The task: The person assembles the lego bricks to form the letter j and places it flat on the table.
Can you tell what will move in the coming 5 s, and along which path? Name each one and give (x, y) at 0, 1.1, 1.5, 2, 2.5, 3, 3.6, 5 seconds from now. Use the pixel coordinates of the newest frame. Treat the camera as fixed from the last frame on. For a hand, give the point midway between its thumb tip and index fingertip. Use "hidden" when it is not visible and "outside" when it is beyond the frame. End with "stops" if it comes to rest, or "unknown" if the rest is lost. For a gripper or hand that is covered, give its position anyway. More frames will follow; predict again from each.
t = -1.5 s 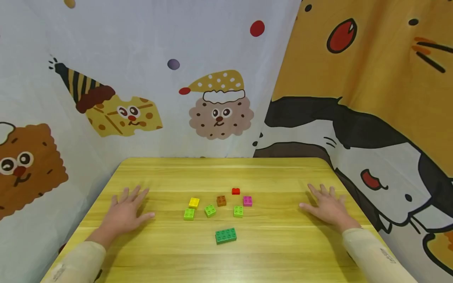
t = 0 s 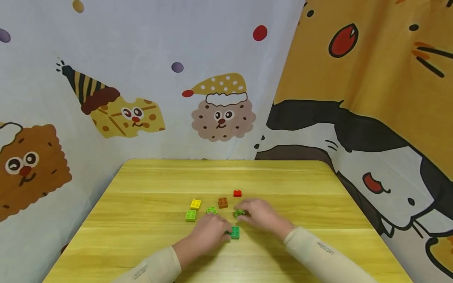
lime green square brick: (239, 213) (245, 216) (243, 222) (242, 224) stops
right hand: (237, 216) (243, 216) (242, 226) (239, 229) stops

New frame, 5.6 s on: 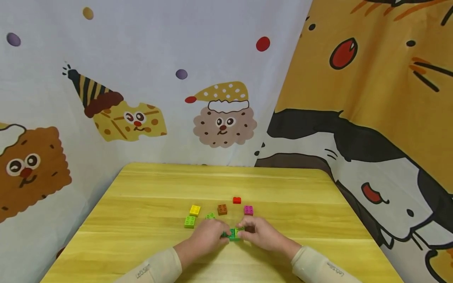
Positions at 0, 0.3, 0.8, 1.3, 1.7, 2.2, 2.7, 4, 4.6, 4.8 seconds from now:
lime green square brick: (210, 217) (210, 217) (210, 217) (210, 217) (212, 218) (213, 216) (223, 226) stops
left hand: (231, 242) (231, 242) (232, 241) (226, 238) (215, 223) (216, 221) (227, 227) (230, 233) stops

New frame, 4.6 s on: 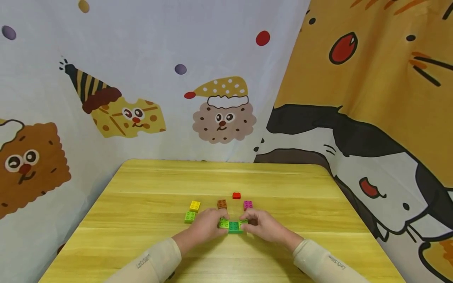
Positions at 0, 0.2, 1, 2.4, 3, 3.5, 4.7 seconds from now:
magenta square brick: (248, 205) (248, 205) (248, 205) (248, 205) (247, 206) (247, 208) (243, 220)
right hand: (241, 227) (241, 227) (241, 227) (247, 209) (247, 210) (246, 212) (243, 220)

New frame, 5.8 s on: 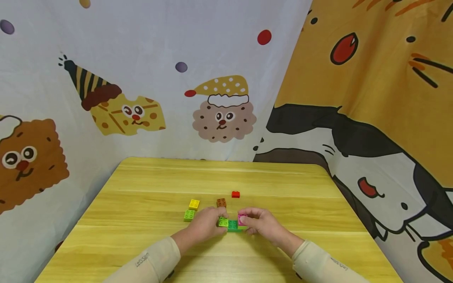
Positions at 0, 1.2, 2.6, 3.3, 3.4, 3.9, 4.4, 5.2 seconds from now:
lime green square brick: (189, 215) (189, 215) (190, 214) (201, 206) (212, 204) (242, 214) stops
left hand: (228, 227) (228, 228) (195, 217) (206, 209) (217, 207) (246, 219) (245, 217) (221, 228)
right hand: (241, 218) (240, 217) (244, 214) (247, 214) (247, 213) (249, 211) (247, 213) (242, 213)

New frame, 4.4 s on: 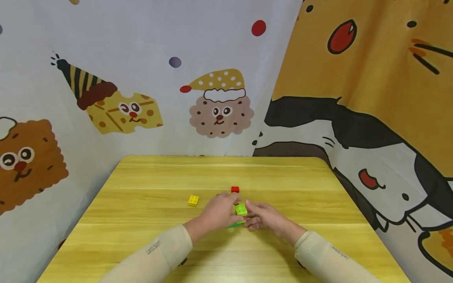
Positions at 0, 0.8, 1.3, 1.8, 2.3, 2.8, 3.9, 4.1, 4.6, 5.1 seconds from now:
long dark green brick: (234, 225) (231, 221) (230, 223) (229, 223) (228, 223) (225, 220) stops
left hand: (244, 212) (219, 224) (219, 226) (220, 226) (219, 226) (217, 224) (216, 222) (217, 223) (210, 223) (217, 220)
right hand: (246, 208) (240, 208) (238, 211) (238, 212) (237, 212) (233, 208) (234, 203) (236, 203) (240, 202) (226, 195)

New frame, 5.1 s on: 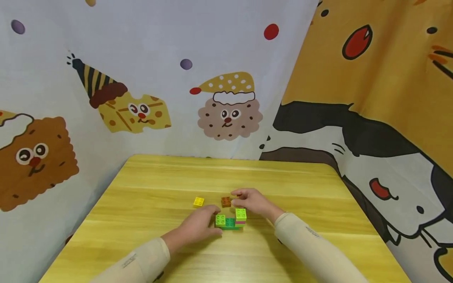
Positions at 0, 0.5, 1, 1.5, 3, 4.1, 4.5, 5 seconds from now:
brown square brick: (226, 202) (228, 201) (247, 204) (240, 210) stops
right hand: (232, 198) (228, 202) (249, 206) (242, 212) (239, 209) (237, 209) (236, 209) (240, 204)

